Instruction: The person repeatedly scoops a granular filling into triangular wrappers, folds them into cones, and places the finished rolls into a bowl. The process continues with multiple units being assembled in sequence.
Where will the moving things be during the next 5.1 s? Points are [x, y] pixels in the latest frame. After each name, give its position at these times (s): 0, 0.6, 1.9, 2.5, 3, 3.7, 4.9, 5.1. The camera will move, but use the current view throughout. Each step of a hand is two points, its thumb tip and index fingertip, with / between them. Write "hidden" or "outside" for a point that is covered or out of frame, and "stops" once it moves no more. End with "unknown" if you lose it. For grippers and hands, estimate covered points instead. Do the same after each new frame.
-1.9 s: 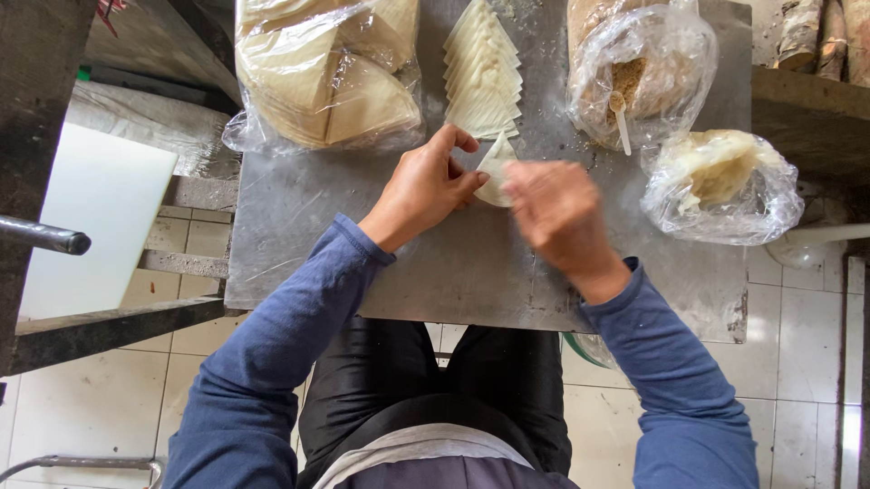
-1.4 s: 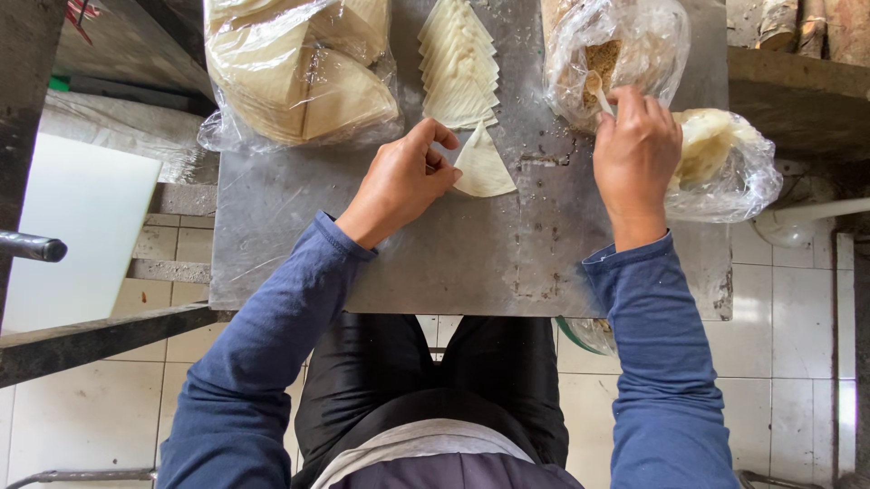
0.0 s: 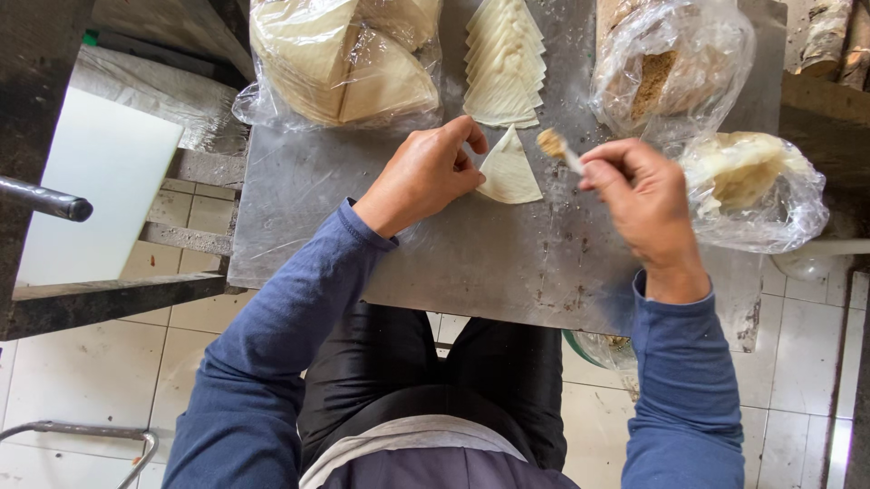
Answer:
small white plastic spoon: [567, 155] [515, 171] [689, 100] [643, 118] stops
left hand: [480, 177]/[475, 149] [477, 174]/[473, 147] [477, 172]/[477, 149] [488, 181]/[485, 160] [490, 183]/[489, 161] [490, 187]/[489, 184] [494, 184]/[491, 172] [488, 178]/[493, 169]
right hand: [592, 166]/[588, 160] [552, 191]/[539, 178] [699, 139]/[696, 129] [540, 203]/[537, 189] [528, 186]/[527, 179] [509, 196]/[512, 185] [507, 191]/[508, 182] [518, 187]/[514, 179]

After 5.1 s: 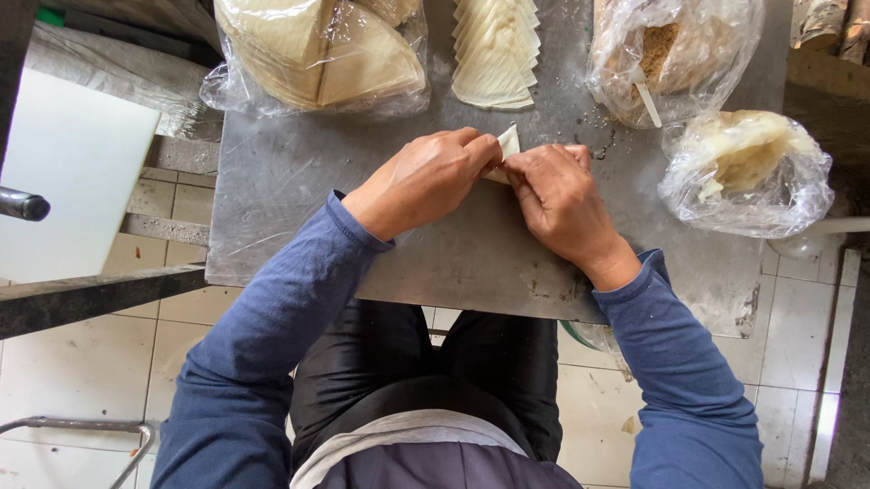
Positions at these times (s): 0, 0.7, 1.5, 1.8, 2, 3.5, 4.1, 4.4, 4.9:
triangular pastry wrapper: [504, 155] [505, 149] [506, 146] [502, 149] [502, 145] [503, 149] [503, 140] [563, 147] [614, 367]
left hand: [480, 165]/[486, 154] [489, 162]/[487, 142] [489, 163]/[484, 152] [484, 158]/[479, 148] [483, 155]/[480, 145] [475, 160]/[476, 155] [486, 141]/[482, 133] [466, 104]/[459, 96] [457, 100]/[441, 88]
right hand: [512, 174]/[508, 165] [497, 178]/[505, 171] [499, 172]/[506, 160] [498, 175]/[507, 154] [501, 168]/[508, 153] [504, 172]/[506, 151] [503, 156]/[509, 127] [559, 154]/[567, 146] [611, 364]/[607, 354]

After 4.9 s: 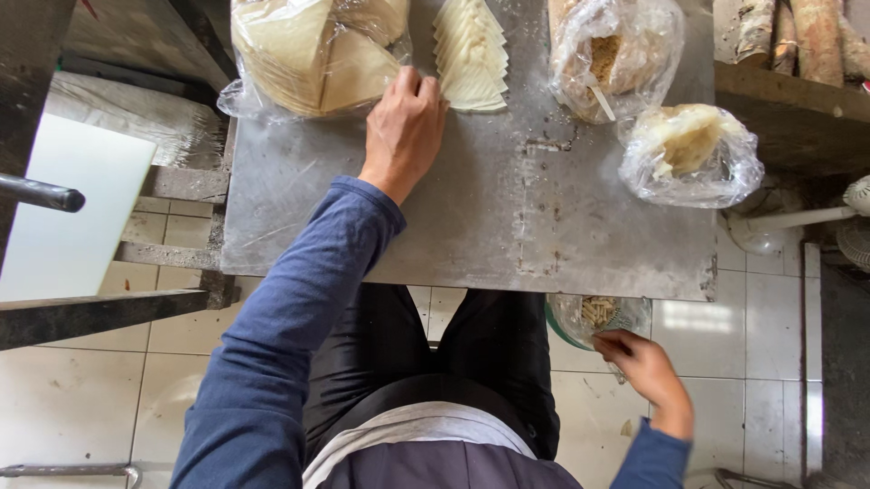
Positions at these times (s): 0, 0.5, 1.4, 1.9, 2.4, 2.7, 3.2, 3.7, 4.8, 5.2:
small white plastic spoon: [600, 99] [600, 99] [600, 99] [600, 99] [600, 99] [603, 88] [611, 79] hidden [512, 134] [498, 127]
triangular pastry wrapper: hidden hidden [464, 75] [497, 67] [484, 120] [493, 127] [494, 127] [494, 129] [488, 132] [485, 129]
left hand: [444, 103]/[430, 93] [448, 93]/[442, 90] [443, 78]/[436, 66] [455, 96]/[454, 94] [471, 120]/[459, 113] [478, 137]/[463, 108] [471, 132]/[461, 114] [468, 134]/[459, 118] [459, 135]/[453, 116] [459, 135]/[453, 115]
right hand: [604, 345]/[599, 336] [672, 317]/[681, 311] [482, 62]/[484, 58] [497, 94]/[495, 88] [503, 141]/[498, 125] [603, 103]/[619, 80] [620, 90]/[623, 86] [603, 87]/[598, 89] [537, 135]/[525, 131] [524, 139]/[511, 124]

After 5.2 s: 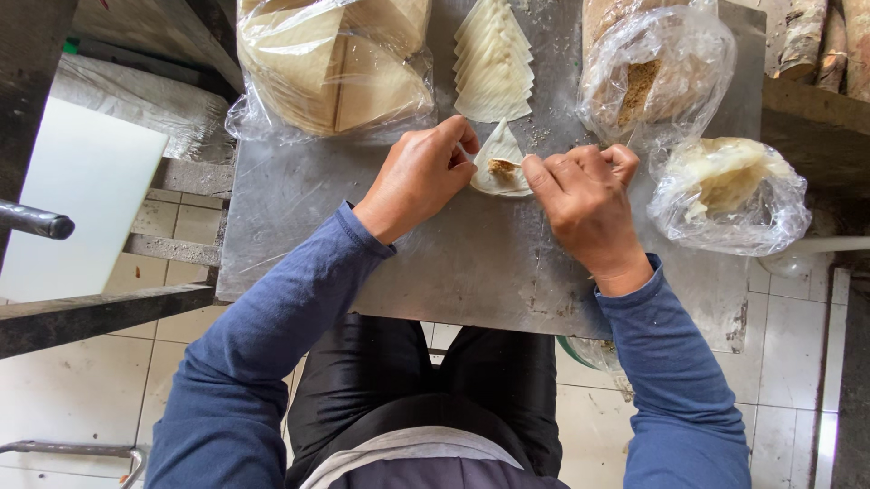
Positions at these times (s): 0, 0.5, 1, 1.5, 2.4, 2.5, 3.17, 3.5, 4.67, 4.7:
small white plastic spoon: [514, 166] [521, 161] [655, 115] [656, 132] stops
left hand: [471, 169]/[466, 148] [470, 167]/[467, 148] [477, 164]/[474, 151] [482, 172]/[480, 154] [490, 184]/[486, 163] [492, 182]/[488, 172] [489, 187]/[485, 154] [489, 187]/[487, 156] [489, 185]/[486, 173] [489, 185]/[485, 173]
right hand: [541, 177]/[529, 160] [545, 173]/[541, 160] [664, 124]/[667, 111] [523, 189]/[523, 180] [520, 170]/[522, 141] [525, 162]/[533, 129] [505, 179]/[513, 156] [506, 189]/[514, 153] [494, 193]/[508, 169] [495, 193]/[508, 169]

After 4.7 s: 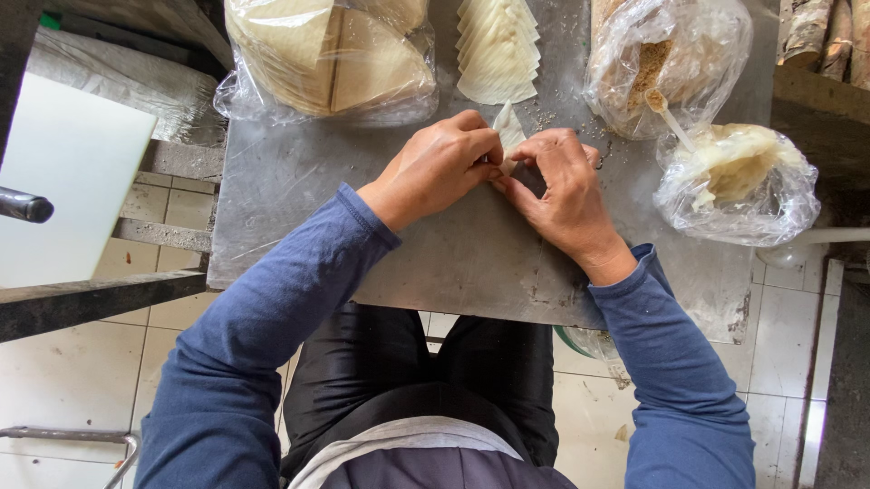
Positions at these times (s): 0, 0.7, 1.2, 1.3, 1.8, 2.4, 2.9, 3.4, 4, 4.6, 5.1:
left hand: [495, 174]/[491, 161] [495, 175]/[514, 166] [492, 177]/[491, 150] [492, 183]/[492, 159] [492, 180]/[487, 158] [488, 156]/[491, 150] [494, 149]/[492, 136] [490, 148]/[486, 139] [486, 140]/[491, 130] stops
right hand: [500, 183]/[515, 157] [521, 159]/[522, 149] [512, 167]/[517, 153] [510, 167]/[515, 153] [503, 174]/[506, 156] [518, 161]/[512, 154] [503, 176]/[509, 161] [499, 161]/[504, 149] [505, 143]/[509, 136] [508, 136]/[511, 124] [499, 158]/[510, 110]

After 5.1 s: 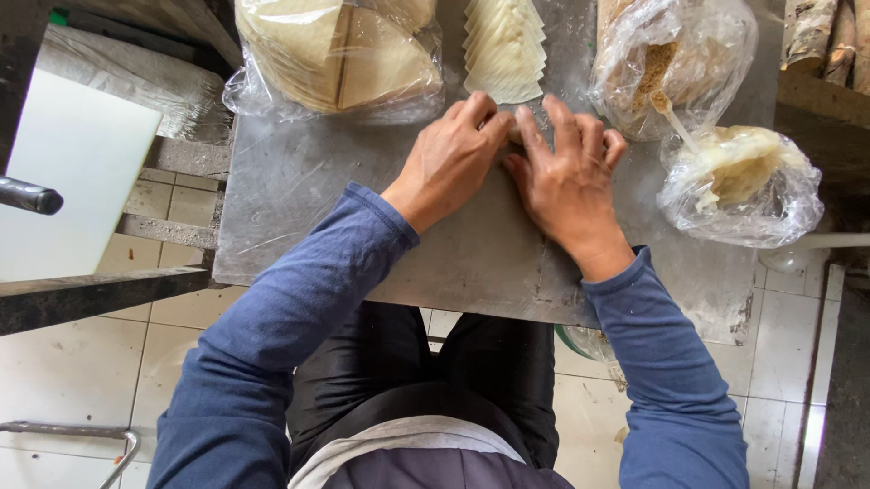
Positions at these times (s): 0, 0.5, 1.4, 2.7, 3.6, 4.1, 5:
small white plastic spoon: [674, 122] [674, 122] [674, 122] [674, 122] [674, 122] [674, 122] [661, 75]
triangular pastry wrapper: [514, 133] [522, 134] [634, 349] hidden hidden hidden hidden
triangular pastry wrapper: hidden hidden hidden [494, 70] [517, 119] [528, 154] [525, 157]
left hand: [496, 140]/[500, 126] [499, 137]/[505, 122] [471, 103]/[466, 86] [462, 98]/[479, 54] [480, 109]/[480, 93] [501, 154]/[490, 114] [491, 158]/[488, 130]
right hand: [509, 159]/[521, 112] [522, 145]/[528, 127] [635, 334]/[641, 332] [492, 96]/[502, 89] [512, 154]/[504, 134] [583, 128]/[581, 131] [671, 71]/[671, 72]

